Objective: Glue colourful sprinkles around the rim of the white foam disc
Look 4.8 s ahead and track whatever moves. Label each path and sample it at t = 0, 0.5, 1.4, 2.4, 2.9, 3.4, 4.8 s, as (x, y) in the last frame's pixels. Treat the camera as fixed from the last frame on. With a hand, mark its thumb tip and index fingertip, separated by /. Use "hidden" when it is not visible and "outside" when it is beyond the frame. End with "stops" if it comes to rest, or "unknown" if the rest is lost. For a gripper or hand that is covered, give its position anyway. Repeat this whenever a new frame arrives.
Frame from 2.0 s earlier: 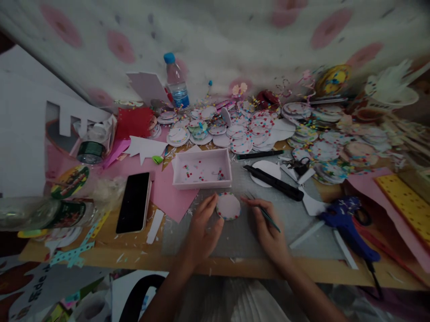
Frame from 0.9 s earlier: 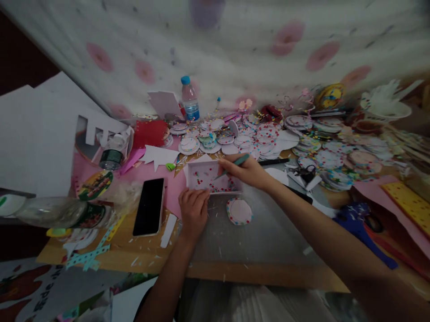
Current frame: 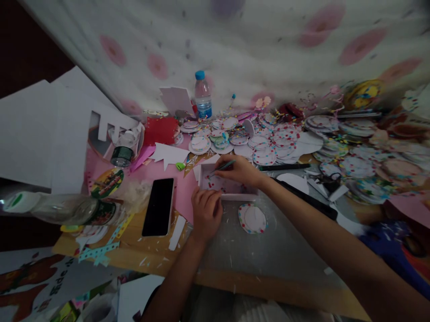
teal tweezers: (222, 167) (216, 170) (310, 206) (365, 279) (332, 271) (318, 261) (250, 276)
tiny green sprinkle: hidden hidden hidden (300, 261) (276, 259) (267, 256) (235, 231)
left hand: (218, 200)/(223, 193) (218, 200)/(223, 194) (231, 213)/(232, 201) (266, 264)/(278, 274) (264, 259)/(276, 269) (264, 256)/(275, 268) (241, 236)/(245, 259)
right hand: (213, 172)/(216, 170) (211, 176)/(211, 175) (281, 207)/(282, 203) (339, 272)/(336, 267) (305, 262)/(310, 256) (296, 257)/(305, 255) (274, 248)/(258, 229)

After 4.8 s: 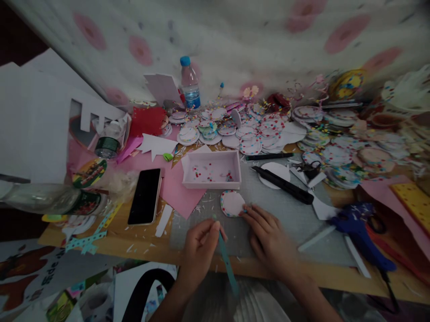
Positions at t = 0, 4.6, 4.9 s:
teal tweezers: (225, 255) (232, 272) (258, 286)
tiny green sprinkle: (214, 216) (235, 224) (250, 233)
left hand: (219, 221)/(223, 242) (238, 235)/(240, 262) (253, 240)/(249, 261)
right hand: (254, 232)/(240, 215) (332, 245)/(345, 250) (261, 266)/(254, 276)

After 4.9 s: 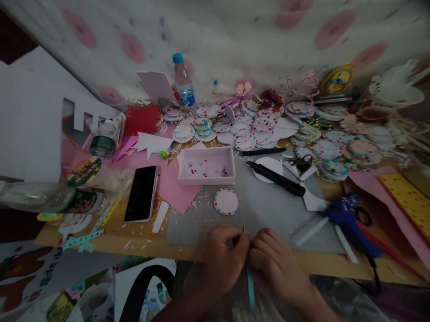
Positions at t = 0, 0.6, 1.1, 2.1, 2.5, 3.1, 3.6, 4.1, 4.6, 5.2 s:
teal tweezers: (249, 273) (273, 234) (265, 232) (266, 228) (263, 228) (261, 230) (260, 229) (274, 218) (273, 194) (242, 191)
left hand: (245, 231)/(242, 251) (210, 196)/(212, 204) (217, 199)/(218, 205) (217, 199)/(218, 205) (217, 199)/(218, 205) (217, 199)/(218, 205) (217, 200)/(218, 205) (216, 199)/(218, 205) (218, 201)/(220, 206) (219, 202)/(220, 208)
right hand: (252, 255)/(246, 264) (261, 220)/(268, 229) (250, 217)/(260, 227) (253, 217)/(259, 221) (251, 218)/(255, 221) (248, 219)/(254, 224) (247, 218)/(252, 222) (263, 206)/(260, 210) (262, 190)/(253, 187) (232, 195)/(239, 203)

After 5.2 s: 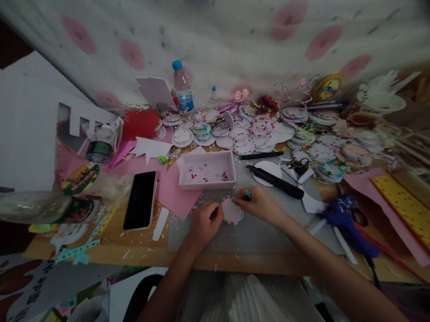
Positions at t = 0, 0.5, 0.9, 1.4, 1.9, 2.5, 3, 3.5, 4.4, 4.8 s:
teal tweezers: (243, 196) (242, 198) (261, 193) (286, 187) (225, 163) (220, 165) (212, 169) (208, 170) (211, 167) (203, 170)
left hand: (220, 207)/(222, 213) (221, 210)/(222, 216) (221, 208)/(219, 219) (199, 191)/(199, 188) (204, 194)/(205, 193) stops
right hand: (234, 199)/(241, 208) (234, 200)/(239, 209) (246, 193)/(249, 200) (295, 152)/(275, 183) (209, 168)/(216, 162) (206, 168)/(210, 165) (203, 175)/(205, 170) (202, 175)/(204, 171) (203, 170)/(207, 166) (199, 173)/(200, 169)

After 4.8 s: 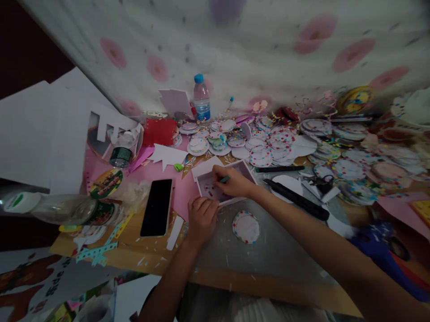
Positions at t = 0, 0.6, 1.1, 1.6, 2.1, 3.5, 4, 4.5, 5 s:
teal tweezers: (222, 181) (299, 219) (335, 267) (321, 289) (325, 285) (234, 275) (237, 280) (246, 277) (245, 273)
blue hot glue gun: (382, 250) (382, 250) (382, 250) (382, 250) (382, 250) (382, 248) (365, 253) (345, 260) (322, 267)
tiny red sprinkle: hidden hidden hidden hidden hidden (232, 228) (239, 232) (251, 232) (254, 239)
left hand: (220, 205)/(221, 204) (241, 219)/(243, 210) (253, 239)/(263, 246) (254, 247)/(263, 245) (255, 246)/(267, 247) (239, 236)/(238, 262) (242, 243)/(242, 270) (252, 247)/(252, 272) (253, 252)/(253, 277)
right hand: (217, 184)/(219, 180) (272, 207)/(292, 213) (317, 250)/(328, 258) (294, 271)/(319, 282) (303, 264)/(330, 279) (363, 256)/(375, 248) unknown

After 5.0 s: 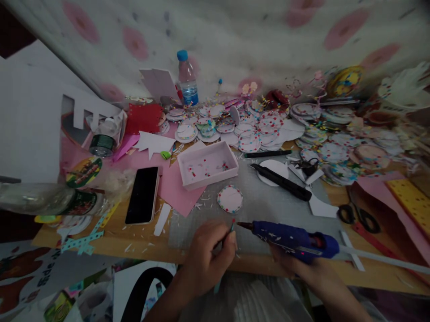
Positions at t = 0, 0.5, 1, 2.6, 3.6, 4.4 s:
teal tweezers: (223, 252) (224, 251) (225, 250) (229, 259) (273, 230) (268, 224)
blue hot glue gun: (296, 241) (297, 242) (295, 241) (351, 226) stops
tiny red sprinkle: (234, 220) (236, 224) (236, 223) (221, 216) hidden hidden
left hand: (232, 232)/(231, 255) (233, 237)/(230, 258) (232, 238)/(229, 258) (228, 219)/(233, 241) (232, 215)/(227, 189) (230, 210)/(227, 186)
right hand: (274, 248)/(275, 261) (274, 247)/(279, 263) (273, 247)/(279, 262) (344, 234)/(362, 227) (264, 218)/(270, 223) (259, 214)/(264, 218)

